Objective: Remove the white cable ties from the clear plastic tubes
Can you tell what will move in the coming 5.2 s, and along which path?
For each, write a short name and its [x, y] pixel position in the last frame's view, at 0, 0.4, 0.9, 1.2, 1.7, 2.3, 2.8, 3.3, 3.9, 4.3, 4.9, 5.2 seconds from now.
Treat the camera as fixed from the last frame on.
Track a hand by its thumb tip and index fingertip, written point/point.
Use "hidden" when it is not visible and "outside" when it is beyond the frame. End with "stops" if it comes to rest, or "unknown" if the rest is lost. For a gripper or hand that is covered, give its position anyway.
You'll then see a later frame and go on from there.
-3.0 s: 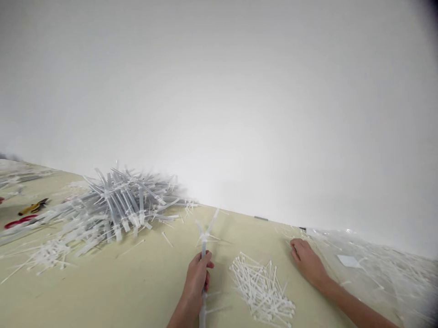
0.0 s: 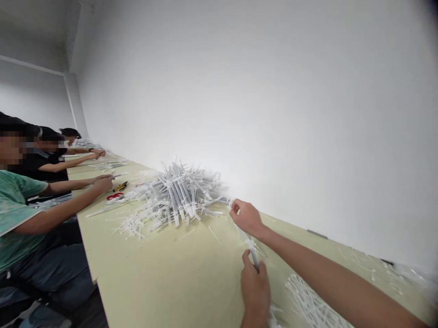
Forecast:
clear Y-shaped plastic tube: [256, 261] [283, 288] [305, 290] [309, 292] [300, 265] [306, 266] [317, 281] stops
white cable tie: hidden [331, 279] [395, 314] [392, 303] [365, 278] [357, 283] [360, 297] [345, 306] [327, 304] [324, 300] [319, 294] [317, 291]
left hand: [262, 262]/[251, 252] [263, 255]/[257, 252] [271, 261]/[262, 253] [273, 262]/[264, 254] [271, 259]/[262, 253] [271, 265]/[267, 261] [294, 305]/[298, 308] [313, 317]/[316, 322] [314, 322]/[316, 323] outside/[314, 324] [303, 315]/[303, 322] [302, 302]/[304, 308]
right hand: [234, 211]/[233, 212] [338, 265]/[346, 282] [419, 292]/[418, 303] [421, 304]/outside [388, 273]/[392, 285] [370, 269]/[375, 279] [367, 279]/[375, 292] [347, 290]/[354, 304] [336, 301]/[344, 318] [336, 300]/[348, 321] [332, 294]/[343, 315] [328, 291]/[333, 305]

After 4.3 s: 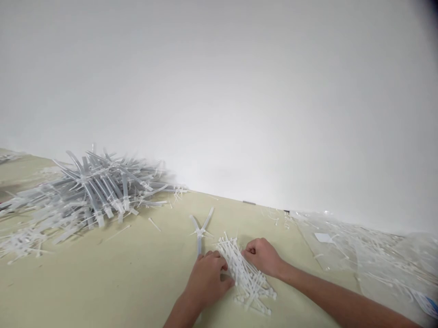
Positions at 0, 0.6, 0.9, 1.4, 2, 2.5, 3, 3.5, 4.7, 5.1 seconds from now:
clear Y-shaped plastic tube: [199, 250] [199, 250] [199, 250] [199, 250] [199, 250] [199, 250] [194, 260] [199, 257] [194, 252] [187, 250]
white cable tie: [238, 255] [235, 252] [233, 250] [231, 236] [233, 238] [235, 235] [242, 221] [233, 228] [207, 242] [207, 241]
left hand: [231, 282]/[228, 275] [221, 272]/[222, 277] [221, 263]/[224, 266] [223, 252]/[224, 258] [220, 249]/[223, 250] [224, 250]/[225, 253] [197, 242]/[194, 245] [204, 255]/[202, 259] [204, 238]/[207, 237] [198, 237]/[197, 229]
right hand: [246, 252]/[252, 263] [244, 248]/[249, 260] [240, 248]/[243, 256] [240, 238]/[243, 248] [238, 226]/[243, 238] [241, 220]/[245, 231] [250, 212]/[249, 219] [242, 224]/[243, 229] [211, 240]/[212, 247] [214, 239]/[215, 247]

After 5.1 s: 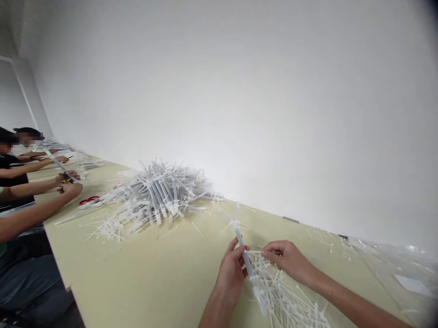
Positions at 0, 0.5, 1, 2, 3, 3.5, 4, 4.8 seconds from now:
clear Y-shaped plastic tube: [246, 258] [245, 253] [245, 240] [293, 189] stops
right hand: [263, 251]/[263, 260] [276, 239]/[274, 223] [253, 223]/[245, 224] [294, 205]/[290, 203] [300, 201]/[293, 201] [309, 198]/[295, 206] [298, 199]/[285, 205] [309, 194]/[295, 200]

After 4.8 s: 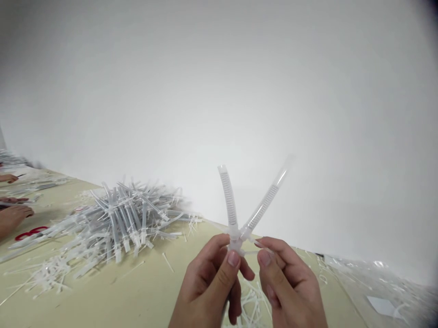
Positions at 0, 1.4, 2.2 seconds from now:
clear Y-shaped plastic tube: [233, 260] [236, 256] [208, 253]
left hand: [241, 250]/[241, 246] [253, 257]/[235, 278] [205, 234]/[222, 255]
right hand: [265, 248]/[257, 247] [254, 252]/[256, 252] [231, 268]/[228, 287]

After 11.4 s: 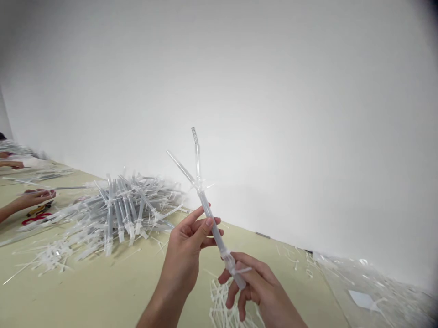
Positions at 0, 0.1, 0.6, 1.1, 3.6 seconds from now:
clear Y-shaped plastic tube: [207, 209] [206, 209] [213, 201] [244, 218] [201, 240]
left hand: [213, 218]/[211, 206] [212, 218]/[209, 206] [231, 234]/[219, 202] [257, 272]/[251, 225] [200, 221]/[202, 218]
right hand: [235, 260]/[220, 261] [230, 274]/[220, 263] [245, 266]/[234, 287] [312, 244]/[297, 228] unknown

